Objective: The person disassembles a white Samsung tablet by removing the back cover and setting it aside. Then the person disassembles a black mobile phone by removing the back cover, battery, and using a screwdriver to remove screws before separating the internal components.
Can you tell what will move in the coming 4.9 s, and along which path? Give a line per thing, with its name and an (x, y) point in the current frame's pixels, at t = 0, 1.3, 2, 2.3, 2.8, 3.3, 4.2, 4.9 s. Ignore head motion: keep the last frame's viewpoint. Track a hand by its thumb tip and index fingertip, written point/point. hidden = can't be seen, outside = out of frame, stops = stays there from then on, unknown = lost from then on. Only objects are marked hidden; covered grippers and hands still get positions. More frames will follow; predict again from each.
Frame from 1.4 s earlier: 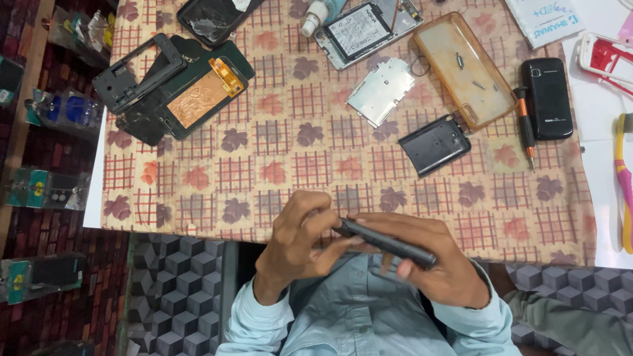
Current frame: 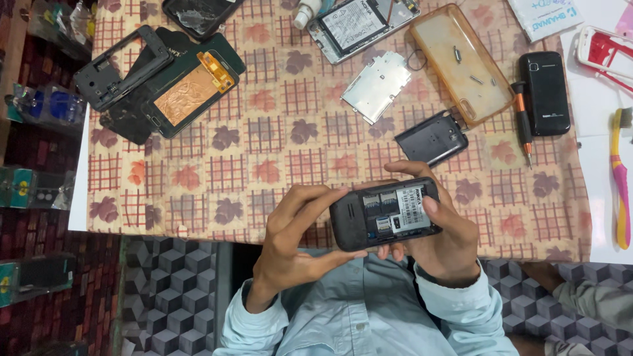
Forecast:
black phone with open back: (386, 214) (377, 232) (373, 231) (377, 225) (382, 210) (377, 209) (369, 207) (367, 210)
left hand: (360, 255)/(341, 191) (351, 267)/(343, 207) (339, 244)/(341, 201) (335, 244)/(351, 192) (348, 239)/(366, 178) (352, 238)/(371, 183) (361, 234)/(379, 179) (369, 239)/(383, 182)
right hand: (431, 200)/(389, 165) (379, 273)/(381, 198) (367, 260)/(383, 210) (370, 252)/(393, 204) (379, 242)/(401, 181) (378, 240)/(389, 183) (391, 236)/(399, 185) (391, 236)/(403, 194)

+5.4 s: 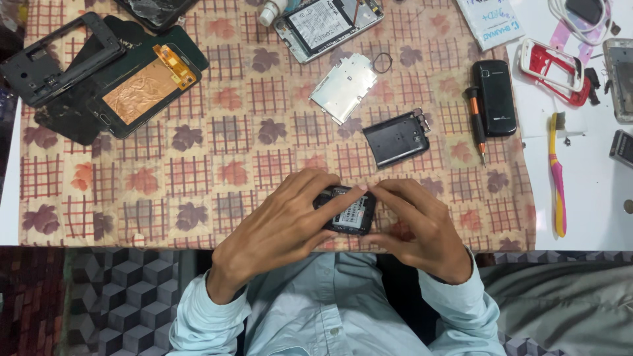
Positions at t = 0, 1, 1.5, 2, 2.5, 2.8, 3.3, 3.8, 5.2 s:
orange and black screwdriver: (477, 124) (477, 124) (477, 124) (477, 124) (477, 124) (477, 124) (478, 121) (470, 128) (385, 208)
left hand: (338, 243)/(361, 186) (326, 242)/(351, 185) (341, 248)/(344, 191) (341, 232)/(338, 182) (345, 235)/(341, 185) (332, 236)/(335, 179) (329, 235)/(326, 188) (331, 234)/(323, 186) (332, 240)/(324, 192)
right hand: (365, 241)/(369, 188) (374, 239)/(368, 184) (364, 228)/(365, 187) (357, 240)/(357, 184) (449, 197)/(457, 170) (488, 150)/(496, 136) (477, 137)/(472, 109) (466, 151)/(473, 100) (387, 233)/(415, 210)

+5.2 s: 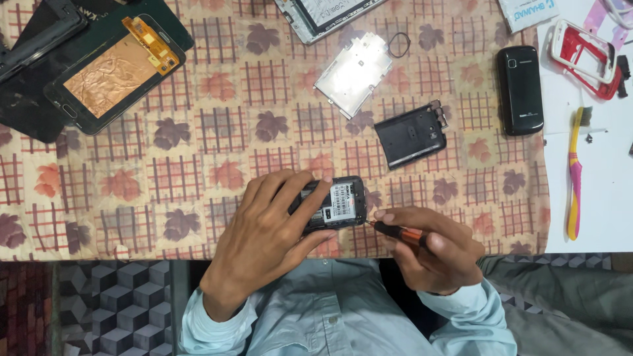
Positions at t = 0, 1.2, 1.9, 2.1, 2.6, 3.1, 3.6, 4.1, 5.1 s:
orange and black screwdriver: (404, 233) (395, 235) (397, 241) (396, 237) (389, 227) (390, 234) (395, 233) (392, 237) (389, 232)
right hand: (391, 236)/(433, 226) (382, 228)/(424, 225) (395, 238)/(422, 238) (366, 245)/(418, 240) (361, 234)/(415, 215) (361, 249)/(418, 233) (372, 240)/(428, 233) (372, 242)/(417, 230) (382, 226)/(400, 223)

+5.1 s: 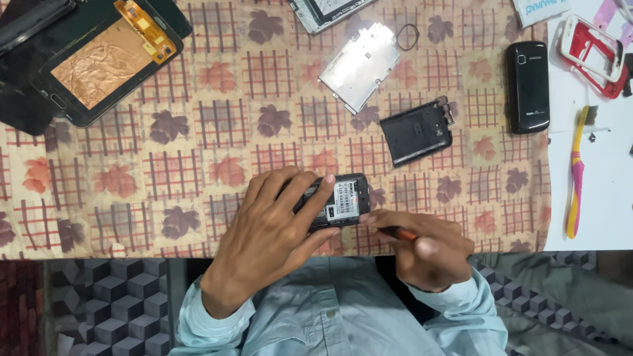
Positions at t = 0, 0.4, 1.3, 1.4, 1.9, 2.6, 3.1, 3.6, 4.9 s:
orange and black screwdriver: (400, 233) (402, 234) (397, 239) (399, 233) (404, 234) (414, 230) (415, 229) (418, 231) (401, 238)
right hand: (389, 224)/(414, 227) (379, 226)/(428, 231) (389, 240)/(411, 239) (368, 250)/(425, 237) (400, 241)/(433, 235) (406, 228)/(445, 225) (416, 227)/(452, 224) (416, 231)/(457, 225) (385, 235)/(418, 241)

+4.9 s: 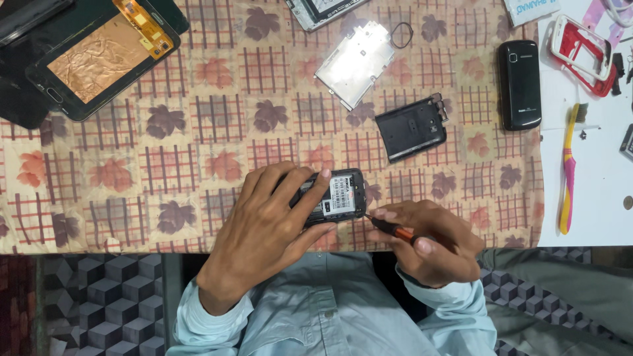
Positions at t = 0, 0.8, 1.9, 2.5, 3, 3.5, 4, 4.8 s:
orange and black screwdriver: (398, 231) (403, 224) (402, 221) (426, 227) (411, 227) (411, 229) (408, 234) (389, 244)
right hand: (382, 229)/(415, 233) (375, 234)/(433, 227) (394, 227)/(428, 221) (417, 227)/(467, 224) (406, 227)/(444, 225) (405, 227)/(445, 227) (390, 231)/(432, 235) (381, 240)/(389, 244)

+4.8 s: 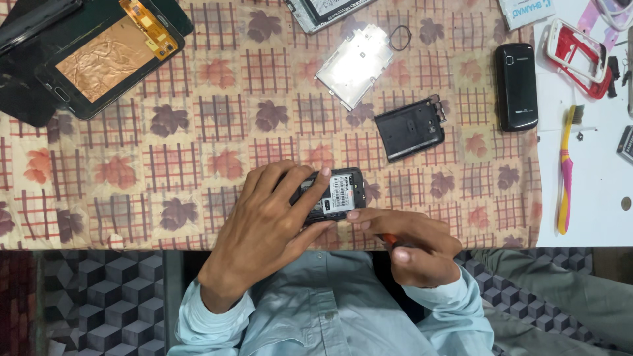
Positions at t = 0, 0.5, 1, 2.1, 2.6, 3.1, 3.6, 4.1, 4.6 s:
black phone with open back: (326, 195) (325, 195) (325, 196) (326, 193) (326, 192) (326, 193) (320, 203) (322, 204) (304, 201)
orange and black screwdriver: (389, 238) (398, 223) (400, 226) (406, 231) (421, 219) (421, 217) (415, 217) (413, 220) (418, 222)
left hand: (327, 229)/(323, 174) (328, 230)/(322, 174) (327, 230)/(323, 175) (329, 228)/(324, 176) (330, 227)/(323, 176) (329, 230)/(322, 170) (327, 232)/(314, 175) (340, 240)/(330, 176) (341, 213)/(337, 187)
right hand: (381, 236)/(388, 236) (389, 227)/(405, 218) (386, 230)/(413, 228) (381, 228)/(420, 230) (401, 219)/(459, 214) (405, 219)/(461, 213) (401, 220)/(451, 209) (404, 227)/(448, 214) (409, 226)/(460, 217)

